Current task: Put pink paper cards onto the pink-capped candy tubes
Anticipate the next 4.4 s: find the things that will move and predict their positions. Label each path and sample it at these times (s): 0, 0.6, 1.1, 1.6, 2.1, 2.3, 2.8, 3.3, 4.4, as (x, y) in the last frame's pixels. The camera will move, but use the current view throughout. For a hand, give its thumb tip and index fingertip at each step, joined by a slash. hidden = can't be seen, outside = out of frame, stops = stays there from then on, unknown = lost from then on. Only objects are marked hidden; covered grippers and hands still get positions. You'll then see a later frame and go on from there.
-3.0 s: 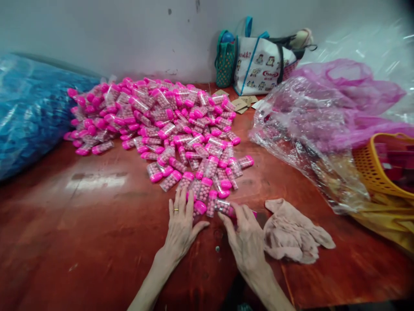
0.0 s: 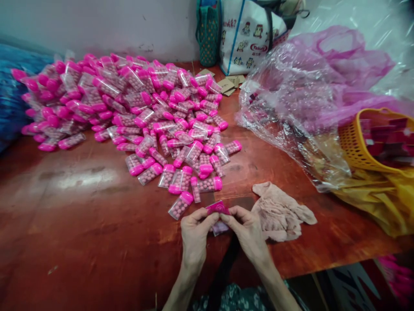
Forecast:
pink printed card sleeve: (217, 209) (215, 214) (207, 211) (200, 213) (167, 225) (163, 218) (164, 205) (170, 202) (172, 190)
pink-capped candy tube: (195, 190) (195, 190) (195, 190) (195, 190) (195, 190) (193, 187) (188, 214) (191, 217) (191, 210)
left hand: (218, 214)/(217, 216) (206, 209)/(204, 211) (198, 213)/(193, 210) (192, 213)/(196, 207) (165, 214)/(160, 223) (157, 208)/(152, 214) (159, 198)/(154, 202) (166, 197)/(166, 198) (176, 196)/(181, 190)
right hand: (222, 214)/(220, 219) (220, 217)/(216, 209) (214, 213)/(212, 226) (204, 217)/(206, 230) (192, 202)/(196, 205) (192, 193)/(195, 193) (192, 216)/(189, 216) (196, 216)/(192, 217) (199, 219)/(192, 210)

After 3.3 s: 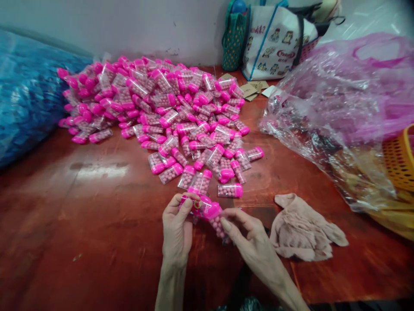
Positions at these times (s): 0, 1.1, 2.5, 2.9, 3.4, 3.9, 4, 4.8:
pink printed card sleeve: (195, 205) (197, 192) (206, 193) (200, 196) (207, 194) (194, 189) (191, 188) (212, 199)
pink-capped candy tube: (217, 222) (216, 215) (218, 211) (219, 215) (215, 221) (219, 216) (226, 209) (229, 204)
left hand: (192, 199)/(191, 200) (203, 199)/(206, 193) (216, 205)/(220, 201) (211, 201)/(213, 196) (213, 205)/(221, 206) (200, 197)/(208, 194) (195, 195)/(203, 192) (210, 204)/(216, 202)
right hand: (224, 223)/(218, 222) (224, 225)/(218, 215) (226, 222)/(220, 208) (226, 220)/(218, 210) (223, 227)/(216, 213) (226, 216)/(217, 213) (233, 215)/(226, 206) (231, 210)/(222, 201)

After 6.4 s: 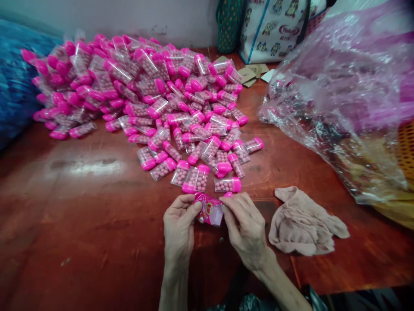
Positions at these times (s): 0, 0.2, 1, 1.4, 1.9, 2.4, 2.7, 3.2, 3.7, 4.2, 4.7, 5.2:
pink printed card sleeve: (209, 210) (208, 208) (210, 207) (209, 208) (206, 209) (208, 207) (205, 209) (203, 217) (192, 213) (199, 215) (197, 214) (200, 209)
pink-capped candy tube: (229, 196) (229, 196) (229, 196) (229, 196) (229, 196) (229, 196) (229, 196) (229, 196) (234, 208) (234, 223) stops
left hand: (201, 202)/(195, 199) (199, 201)/(193, 199) (199, 204)/(199, 196) (198, 207)/(195, 198) (195, 208)/(190, 199) (196, 207)/(195, 205) (189, 203)/(195, 205) (202, 210)/(205, 209) (181, 209)/(184, 203) (197, 213)/(201, 203) (199, 210)/(202, 201) (200, 207)/(197, 196)
right hand: (228, 208)/(218, 202) (228, 207)/(219, 202) (227, 205)/(221, 198) (231, 208)/(220, 202) (226, 212)/(216, 203) (228, 207)/(220, 200) (227, 207)/(219, 208) (229, 216)/(223, 228) (237, 213)/(236, 211) (229, 230)/(235, 222) (227, 231)/(225, 217) (225, 232)/(217, 210)

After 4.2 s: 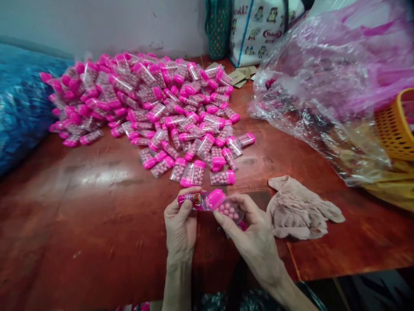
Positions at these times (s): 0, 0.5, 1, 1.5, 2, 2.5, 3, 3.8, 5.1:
pink printed card sleeve: (193, 201) (191, 201) (195, 196) (191, 188) (191, 193) (193, 187) (185, 193) (196, 187) (201, 186)
pink-capped candy tube: (224, 207) (221, 207) (222, 207) (218, 203) (215, 209) (212, 207) (209, 215) (214, 213) (217, 209)
left hand: (191, 199)/(195, 191) (192, 197)/(196, 190) (194, 195)/(192, 186) (202, 193)/(204, 188) (201, 201)/(208, 190) (199, 196)/(209, 194) (194, 212)/(208, 201) (205, 201)/(214, 200) (201, 191)/(212, 194)
right hand: (220, 213)/(225, 206) (218, 214)/(217, 203) (217, 216)/(210, 197) (213, 212)/(209, 192) (211, 216)/(206, 213) (208, 212)/(204, 211) (204, 222)/(195, 213) (208, 218)/(201, 209) (210, 213)/(210, 221)

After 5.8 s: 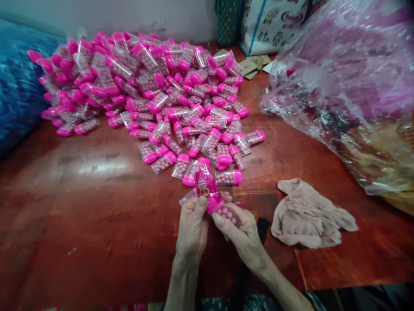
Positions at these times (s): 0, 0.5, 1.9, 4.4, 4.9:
pink printed card sleeve: (206, 187) (209, 191) (211, 200) (135, 252) hidden
pink-capped candy tube: (222, 211) (225, 213) (228, 225) (146, 259) hidden
left hand: (208, 194)/(219, 199) (216, 203)/(225, 197) (221, 211)/(230, 209) (145, 263)/(158, 259) unknown
right hand: (215, 215)/(214, 220) (215, 217)/(217, 226) (219, 232)/(209, 219) (225, 257)/(219, 255) (295, 224)/(300, 211)

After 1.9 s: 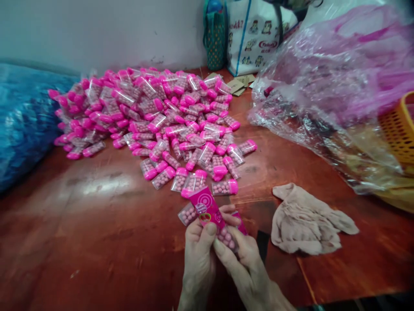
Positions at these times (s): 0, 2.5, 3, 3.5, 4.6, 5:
pink printed card sleeve: (207, 210) (136, 268) hidden hidden hidden hidden
pink-capped candy tube: (224, 234) (148, 275) hidden hidden hidden hidden
pink printed card sleeve: (238, 222) (238, 222) (238, 222) (238, 222) (231, 228) (235, 223)
left hand: (215, 220)/(225, 218) (146, 278)/(159, 275) unknown
right hand: (215, 241)/(207, 230) (222, 266)/(217, 266) (291, 229)/(295, 216) (303, 222)/(301, 223) (240, 223)/(244, 232) (256, 223)/(246, 217)

